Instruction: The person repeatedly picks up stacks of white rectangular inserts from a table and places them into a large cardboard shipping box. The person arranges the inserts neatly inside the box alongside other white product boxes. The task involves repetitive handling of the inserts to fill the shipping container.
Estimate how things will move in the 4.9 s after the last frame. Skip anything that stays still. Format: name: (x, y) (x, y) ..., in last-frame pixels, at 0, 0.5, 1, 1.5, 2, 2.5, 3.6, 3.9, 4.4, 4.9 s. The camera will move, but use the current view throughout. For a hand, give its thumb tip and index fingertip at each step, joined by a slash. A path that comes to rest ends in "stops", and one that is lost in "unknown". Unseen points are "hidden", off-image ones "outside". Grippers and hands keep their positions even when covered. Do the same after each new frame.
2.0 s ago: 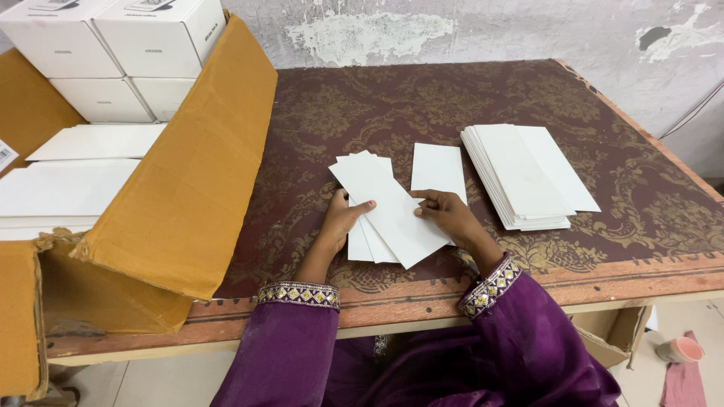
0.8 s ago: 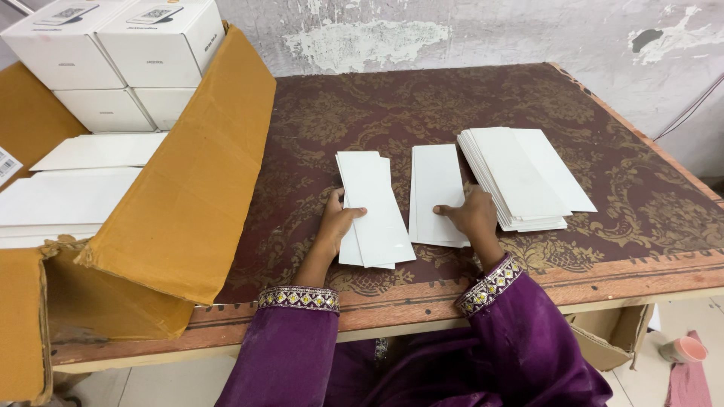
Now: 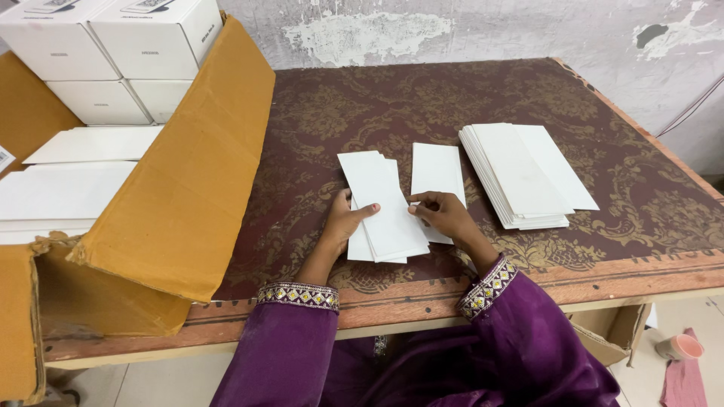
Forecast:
stack of white inserts: (379, 207) (381, 156) (365, 168) (192, 59) (111, 149) (134, 117) (96, 145) stops
left hand: (379, 206)/(356, 191) (375, 193)/(354, 157) (358, 230)/(329, 196) (29, 155)/(11, 108) outside (50, 154)/(37, 98) (142, 127)/(163, 98) (302, 212)/(308, 174) (389, 205)/(395, 196) (390, 207)/(387, 192)
right hand: (409, 211)/(413, 199) (399, 199)/(396, 185) (365, 233)/(376, 189) (212, 85)/(207, 69) (76, 112)/(65, 111) (118, 92)/(111, 92) (238, 157)/(224, 138) (370, 191)/(364, 186) (416, 222)/(449, 200) (413, 218)/(439, 193)

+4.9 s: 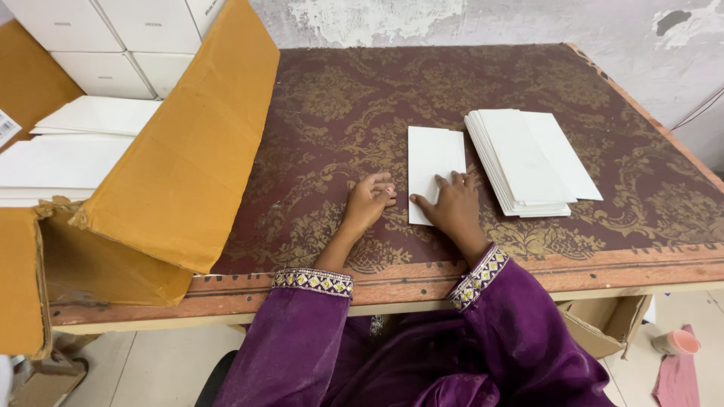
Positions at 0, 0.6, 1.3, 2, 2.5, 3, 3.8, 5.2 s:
white rectangular insert: (437, 174) (437, 171) (385, 188) (383, 189) (382, 189) (385, 186) (384, 183) (383, 180)
white rectangular insert: hidden hidden (441, 170) (441, 173) (441, 174) (429, 169) (423, 175) (427, 178)
left hand: (390, 188)/(388, 173) (388, 184)/(385, 172) (378, 187)/(371, 176) (372, 187)/(370, 176) (373, 187)/(368, 176) (375, 186)/(370, 173) (374, 183)/(369, 172) (380, 184)/(366, 170)
right hand: (412, 200)/(439, 176) (414, 196)/(434, 177) (414, 195)/(431, 180) (424, 196)/(436, 178) (426, 199)/(433, 180) (430, 187)/(438, 167) (418, 195)/(444, 173) (422, 189)/(430, 174)

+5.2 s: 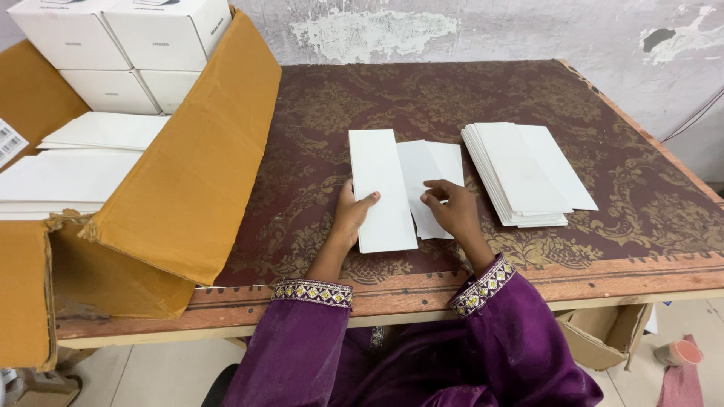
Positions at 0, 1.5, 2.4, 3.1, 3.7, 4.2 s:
white rectangular insert: (381, 190) (377, 195) (371, 177) (375, 189) (378, 195) (376, 197)
white rectangular insert: (424, 188) (421, 164) (377, 188) (383, 198) stops
white rectangular insert: (448, 173) (448, 173) (448, 173) (447, 187) (402, 197) (397, 201)
left hand: (378, 193)/(364, 180) (381, 185)/(363, 183) (372, 185)/(349, 169) (372, 193)/(360, 177) (390, 198)/(368, 178) (381, 196)/(370, 179)
right hand: (420, 198)/(427, 184) (442, 186)/(451, 176) (427, 211)/(471, 198) (457, 190)/(467, 185) (423, 203)/(424, 196) (420, 215)/(469, 183)

